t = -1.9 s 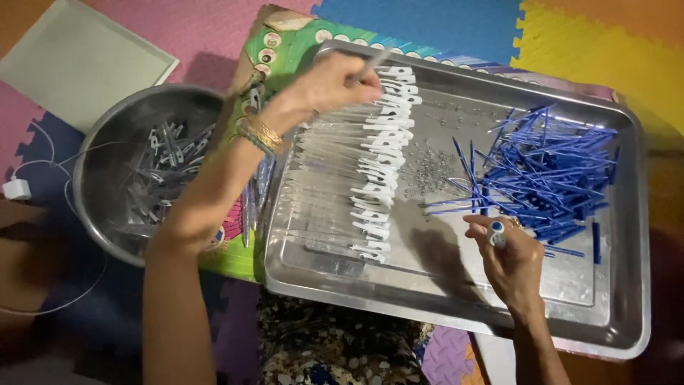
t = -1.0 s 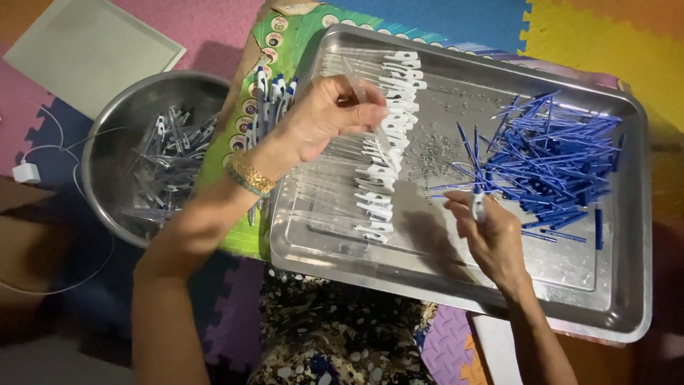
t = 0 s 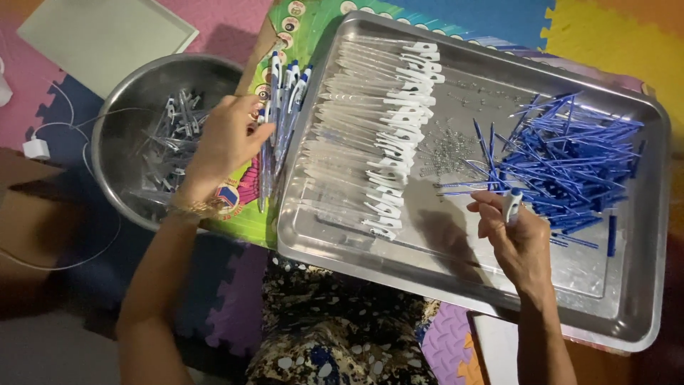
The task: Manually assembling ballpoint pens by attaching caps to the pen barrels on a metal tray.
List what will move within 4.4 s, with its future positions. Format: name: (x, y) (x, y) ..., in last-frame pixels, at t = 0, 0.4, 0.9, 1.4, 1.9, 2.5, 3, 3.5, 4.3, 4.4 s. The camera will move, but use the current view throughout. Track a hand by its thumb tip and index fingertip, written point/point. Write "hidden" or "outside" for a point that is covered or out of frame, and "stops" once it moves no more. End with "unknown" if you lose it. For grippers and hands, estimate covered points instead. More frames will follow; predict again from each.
clear pen with white clip and blue button: (512, 207) (539, 211) (591, 235) (511, 223) (507, 221) (512, 221) (511, 226) (504, 244) (548, 151) (546, 154)
clear pen with white clip and blue button: (263, 160) (259, 160) (275, 143) (399, 194) (408, 200) (415, 203) (414, 199) (415, 202) (437, 230) (436, 233)
left hand: (277, 129)/(264, 103) (267, 156)/(260, 120) (283, 155)/(286, 144) (403, 199)/(412, 181) (417, 214)/(427, 184) (430, 212)/(441, 188) (421, 209)/(428, 188) (426, 210)/(431, 189) (446, 239)/(470, 192) (448, 245)/(474, 196)
right hand: (486, 205)/(472, 197) (509, 205)/(492, 196) (582, 234)/(515, 220) (441, 199)/(452, 198) (439, 201)/(447, 198) (447, 194)/(454, 200) (448, 197)/(456, 204) (468, 217)/(457, 217) (505, 175)/(485, 179) (502, 177)/(487, 181)

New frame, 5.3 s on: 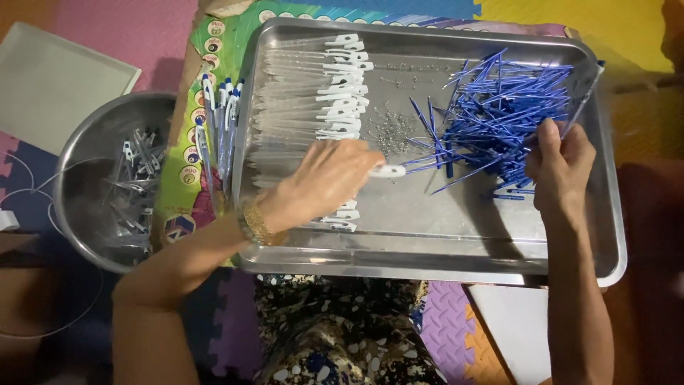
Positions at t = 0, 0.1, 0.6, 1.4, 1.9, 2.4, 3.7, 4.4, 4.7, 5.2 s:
clear pen with white clip and blue button: (577, 110) (579, 110) (566, 110) (586, 125) (575, 127) (579, 153) (456, 161) (395, 239) (486, 121) (563, 75)
clear pen with white clip and blue button: (344, 174) (334, 150) hidden hidden hidden hidden hidden hidden hidden hidden
clear pen with white clip and blue button: (206, 167) (206, 167) (206, 167) (206, 167) (204, 170) (179, 151) (356, 174) (361, 171) (368, 188) (359, 213)
left hand: (362, 162)/(372, 166) (355, 135)/(358, 138) (374, 171)/(383, 132) (296, 117)/(308, 113) (209, 146)/(197, 152) (192, 138)/(191, 104) (368, 184)/(376, 157) (373, 174)/(375, 152) (380, 196)/(386, 173) (373, 217)/(391, 178)
right hand: (548, 121)/(545, 137) (546, 120)/(542, 137) (537, 118)/(531, 134) (567, 137)/(568, 138) (545, 141)/(543, 163) (585, 143)/(544, 151) (385, 160)/(406, 158) (366, 194)/(365, 193) (433, 136)/(417, 137) (534, 95)/(515, 111)

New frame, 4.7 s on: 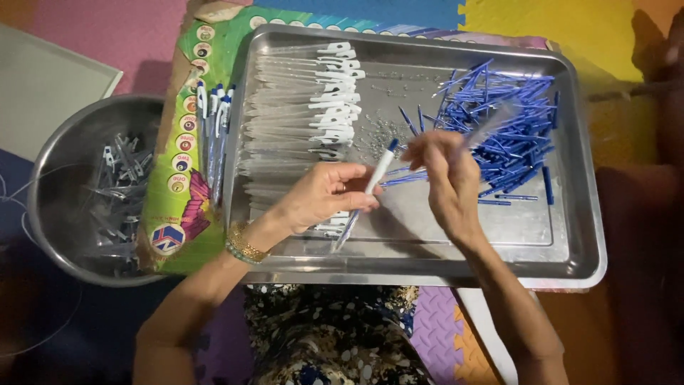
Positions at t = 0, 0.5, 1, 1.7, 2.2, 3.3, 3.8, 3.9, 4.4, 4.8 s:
clear pen with white clip and blue button: (481, 130) (550, 86) (569, 98) (531, 110) (529, 115) (459, 171) (455, 174) (455, 172) (436, 219) (466, 119)
clear pen with white clip and blue button: (366, 196) (356, 221) (352, 177) (291, 193) hidden hidden hidden hidden hidden hidden
clear pen with white clip and blue button: hidden hidden hidden (201, 128) (200, 132) (344, 168) (358, 171) (358, 171) (362, 170) (370, 190)
left hand: (378, 203)/(383, 180) (370, 224)/(387, 185) (367, 158)/(357, 179) (310, 192)/(312, 175) (203, 134)/(197, 134) (355, 177)/(360, 160) (368, 182)/(370, 160) (365, 182)/(368, 162) (369, 178)/(373, 160) (380, 194)/(391, 182)
right hand: (430, 145)/(413, 145) (524, 105)/(505, 120) (540, 119)/(530, 123) (521, 135)/(521, 132) (518, 139)/(509, 146) (390, 165)/(406, 157) (383, 161)/(397, 158) (379, 161)/(395, 160) (404, 167)/(398, 163) (423, 143)/(413, 149)

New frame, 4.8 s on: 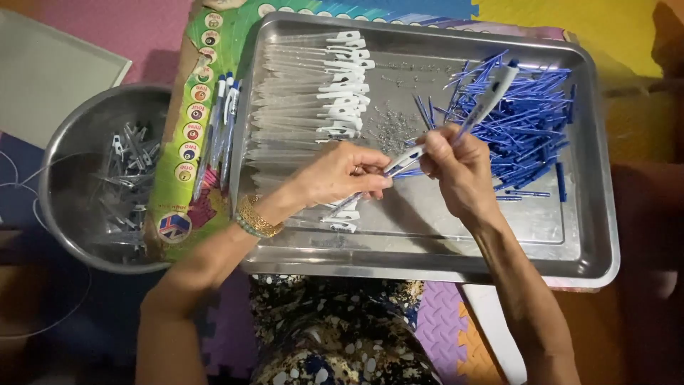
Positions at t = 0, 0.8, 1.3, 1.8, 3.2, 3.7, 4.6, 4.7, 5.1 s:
clear pen with white clip and blue button: (478, 110) (586, 108) (581, 128) (561, 132) (497, 172) (464, 177) (456, 189) (449, 208) (506, 176)
clear pen with white clip and blue button: (376, 182) (358, 137) (359, 123) (291, 176) hidden hidden hidden hidden hidden
clear pen with white clip and blue button: (210, 137) (210, 137) (210, 137) (210, 137) (316, 169) (363, 180) (366, 181) (367, 182) (371, 189)
left hand: (387, 186)/(399, 175) (377, 122)/(369, 128) (364, 124)/(371, 124) (305, 184)/(310, 168) (323, 171)/(322, 122) (363, 178)/(380, 148) (373, 190)/(376, 158) (375, 193)/(378, 163) (381, 199)/(389, 167)
right hand: (432, 135)/(421, 141) (554, 129)/(544, 146) (558, 147)/(545, 170) (543, 152)/(539, 169) (446, 161)/(434, 171) (393, 169)/(406, 168) (390, 174)/(404, 175) (375, 182)/(385, 187) (459, 154)/(425, 152)

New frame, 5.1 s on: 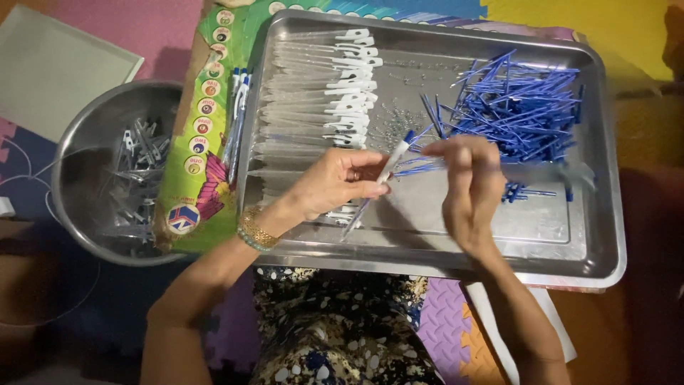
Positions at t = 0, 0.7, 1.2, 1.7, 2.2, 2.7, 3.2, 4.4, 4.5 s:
clear pen with white clip and blue button: (513, 171) (602, 95) (627, 94) (596, 125) (591, 139) (608, 155) (576, 172) (455, 177) (448, 188)
clear pen with white clip and blue button: (378, 184) (353, 163) (360, 133) (298, 173) hidden hidden hidden hidden hidden
clear pen with white clip and blue button: hidden hidden hidden hidden (227, 123) (221, 138) (210, 126) (359, 176) (360, 176)
left hand: (388, 193)/(396, 162) (374, 147)/(375, 149) (372, 120)/(371, 143) (316, 181)/(323, 163) (241, 116)/(230, 111) (239, 135)/(222, 122) (218, 136)/(215, 125) (368, 185)/(371, 162) (366, 184)/(368, 162)
right hand: (467, 148)/(433, 148) (564, 110)/(551, 123) (588, 113)/(573, 109) (574, 145)/(568, 160) (576, 155)/(574, 175) (591, 158)/(553, 178) (550, 164)/(524, 173) (383, 164)/(395, 160) (383, 171)/(396, 170)

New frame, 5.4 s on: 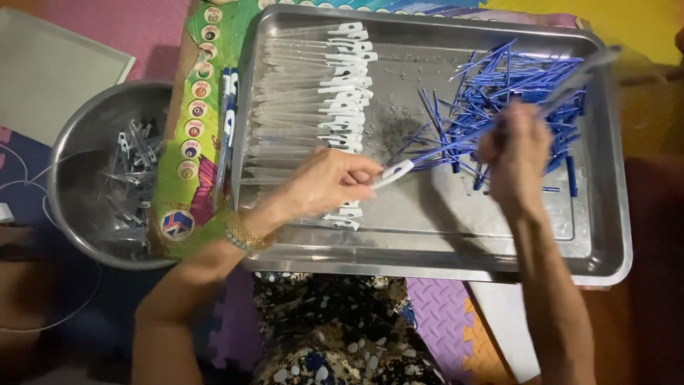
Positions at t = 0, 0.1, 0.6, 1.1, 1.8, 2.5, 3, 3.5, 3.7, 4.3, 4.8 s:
clear pen with white clip and blue button: (561, 94) (598, 97) (574, 110) (620, 147) (583, 146) (569, 166) (481, 189) (451, 190) (457, 191) (437, 219) (399, 251)
clear pen with white clip and blue button: (358, 192) (347, 174) (342, 154) (295, 189) hidden hidden hidden hidden hidden hidden hidden
clear pen with white clip and blue button: (223, 155) (223, 155) (223, 155) (223, 155) (223, 155) (201, 135) (347, 183) (356, 191) (358, 189) (359, 184) (362, 182)
left hand: (373, 201)/(382, 181) (366, 168)/(372, 165) (364, 146)/(360, 142) (306, 195)/(312, 178) (218, 141)/(200, 144) (204, 132)/(203, 139) (353, 192)/(362, 173) (367, 202)/(373, 169) (372, 200)/(372, 170) (373, 193)/(371, 173) (371, 188)/(369, 171)
right hand: (514, 106)/(506, 122) (554, 104)/(548, 124) (542, 108)/(531, 121) (598, 127)/(575, 148) (561, 154)/(562, 160) (546, 155)/(508, 170) (404, 181)/(416, 174) (377, 183)/(395, 179) (381, 179)/(396, 178) (385, 191)/(385, 191) (379, 181)/(391, 186)

